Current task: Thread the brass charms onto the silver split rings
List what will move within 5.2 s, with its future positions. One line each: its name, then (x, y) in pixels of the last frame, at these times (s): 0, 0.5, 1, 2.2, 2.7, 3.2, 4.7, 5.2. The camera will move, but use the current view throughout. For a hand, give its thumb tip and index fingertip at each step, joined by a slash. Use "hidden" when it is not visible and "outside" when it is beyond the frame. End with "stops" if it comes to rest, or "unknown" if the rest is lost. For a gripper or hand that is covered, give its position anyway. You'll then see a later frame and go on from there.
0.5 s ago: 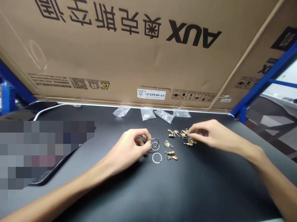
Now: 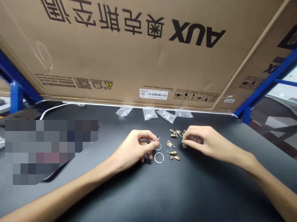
silver split ring: (155, 141) (165, 150) (165, 150) (165, 149) (162, 146) (162, 147) (166, 153) (167, 152)
brass gourd charm: (185, 145) (170, 153) (169, 152) (168, 150) hidden hidden hidden hidden
flat brass charm: hidden hidden hidden hidden (193, 141) (194, 140) (168, 153) (170, 153)
left hand: (161, 144)/(159, 148) (169, 151)/(169, 158) (171, 150)/(171, 158) (163, 155)/(164, 159) (159, 150)/(157, 154) (159, 151)/(158, 154) (161, 157)/(163, 159) (161, 158)/(163, 160)
right hand: (184, 143)/(185, 145) (173, 149)/(171, 153) (173, 150)/(170, 154) (173, 151)/(171, 152) (190, 134)/(186, 136) (197, 137)/(197, 142) (174, 157)/(173, 162) (177, 156)/(180, 162)

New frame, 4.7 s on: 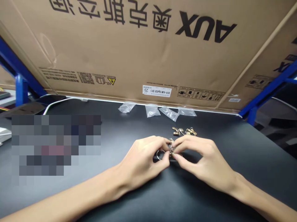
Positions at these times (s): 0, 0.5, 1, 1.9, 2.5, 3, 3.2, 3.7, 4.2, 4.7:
silver split ring: (170, 150) (170, 149) (171, 149) (170, 150) (169, 146) (164, 137) (164, 137) (165, 140) (170, 147) (171, 149)
brass charm with pin: hidden hidden hidden hidden hidden (189, 132) (189, 132) (188, 132) (174, 146) (173, 152)
left hand: (165, 154)/(166, 156) (164, 155)/(166, 157) (164, 155)/(166, 157) (165, 155)/(167, 157) (164, 146)/(165, 151) (159, 141)/(160, 145) (159, 142)/(160, 146) (163, 142)/(164, 146) (165, 152)/(169, 154) (167, 152)/(172, 142)
right hand: (178, 155)/(177, 159) (181, 153)/(184, 160) (178, 153)/(181, 160) (179, 154)/(177, 161) (182, 152)/(177, 151) (197, 128)/(195, 130) (196, 128)/(194, 130) (191, 130)/(190, 132) (180, 147)/(177, 150) (180, 153)/(175, 152)

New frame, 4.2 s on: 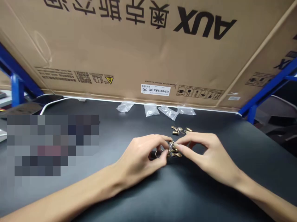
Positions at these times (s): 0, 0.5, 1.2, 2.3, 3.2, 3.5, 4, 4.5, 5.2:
silver split ring: (168, 147) (170, 149) (170, 147) (158, 137) (151, 127) stops
silver split ring: hidden (158, 143) hidden hidden hidden (154, 144) (175, 148) (172, 149) (161, 136)
left hand: (163, 152)/(167, 154) (165, 152)/(170, 141) (164, 146)/(167, 145) (158, 133)/(156, 140) (148, 142)/(153, 146) (149, 142)/(149, 144) (173, 152)/(177, 157) (172, 157)/(173, 161) (158, 141)/(157, 144)
right hand: (178, 147)/(175, 150) (178, 153)/(173, 152) (178, 153)/(174, 153) (180, 154)/(172, 150) (183, 138)/(177, 134) (179, 142)/(174, 138) (177, 144)/(172, 148) (175, 148)/(171, 153) (197, 133)/(199, 140)

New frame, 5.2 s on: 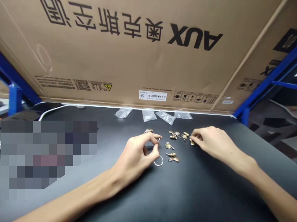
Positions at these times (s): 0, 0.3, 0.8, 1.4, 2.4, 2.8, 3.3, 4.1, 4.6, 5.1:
silver split ring: (159, 141) (160, 142) (166, 151) (161, 142) (159, 140) (156, 140) (153, 141) (155, 138) (154, 139) (154, 141)
small brass charm: (192, 142) (185, 137) (168, 153) hidden hidden hidden hidden hidden hidden hidden
round brass charm with pin: hidden hidden (184, 135) (184, 135) (184, 135) (182, 133) (179, 131) (175, 131) (152, 134) (157, 136)
left hand: (156, 146)/(155, 150) (156, 149)/(155, 152) (160, 156)/(161, 161) (159, 146)/(161, 150) (161, 142)/(158, 147) (155, 141)/(154, 148) (150, 144)/(151, 149) (152, 140)/(155, 144) (150, 145)/(154, 149) (152, 145)/(156, 149)
right hand: (194, 137)/(196, 144) (189, 138)/(189, 142) (173, 155)/(170, 156) (185, 134)/(181, 133) (190, 130)/(188, 131) (184, 133)/(181, 135) (183, 135)/(182, 138) (179, 134)/(179, 139) (160, 138)/(159, 142) (161, 145)/(155, 145)

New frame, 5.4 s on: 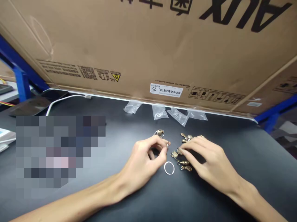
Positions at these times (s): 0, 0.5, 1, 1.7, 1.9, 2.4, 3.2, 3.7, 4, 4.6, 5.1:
silver split ring: (167, 146) (167, 145) (171, 153) (164, 142) (165, 145) (165, 145) (170, 148) (173, 154) (170, 152) (169, 158) (169, 155)
round brass charm with pin: (180, 151) (171, 152) (173, 156) hidden hidden hidden hidden hidden hidden hidden hidden
brass gourd charm: (184, 163) (184, 163) (184, 163) (184, 163) (184, 163) (184, 163) (182, 150) (175, 157) (174, 161) (173, 167) hidden
left hand: (166, 150)/(169, 152) (165, 148)/(167, 153) (166, 158)/(169, 161) (162, 144)/(162, 150) (163, 146)/(162, 152) (164, 146)/(164, 152) (166, 152)/(169, 156) (169, 159)/(171, 162) (171, 156)/(177, 148) (163, 154)/(171, 153) (164, 152)/(170, 152)
right hand: (184, 151)/(181, 151) (178, 155)/(175, 156) (180, 158)/(176, 157) (185, 151)/(179, 150) (192, 137)/(191, 136) (189, 153)/(185, 151) (187, 153)/(185, 154) (183, 159)/(178, 159) (184, 161)/(177, 161) (181, 164)/(178, 163) (183, 164)/(179, 162)

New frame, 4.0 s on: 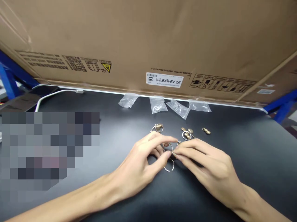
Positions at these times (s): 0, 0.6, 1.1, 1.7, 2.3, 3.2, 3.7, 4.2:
silver split ring: (168, 149) (167, 155) (166, 152) (173, 154) (162, 138) stops
silver split ring: (169, 165) (169, 165) (169, 165) (169, 165) (169, 165) (178, 161) (179, 159) (181, 160)
brass gourd charm: (172, 159) (171, 166) hidden hidden (167, 147) stops
left hand: (168, 153)/(175, 144) (159, 151)/(168, 149) (160, 150)/(167, 149) (163, 154)/(171, 153) (155, 143)/(168, 133) (175, 165)/(177, 167) (179, 162)/(179, 170) (180, 166)/(183, 173)
right hand: (183, 159)/(176, 159) (180, 162)/(176, 162) (182, 163)/(177, 161) (184, 156)/(178, 155) (169, 174)/(171, 161) (181, 158)/(193, 172) (184, 158)/(189, 170) (185, 158)/(179, 160)

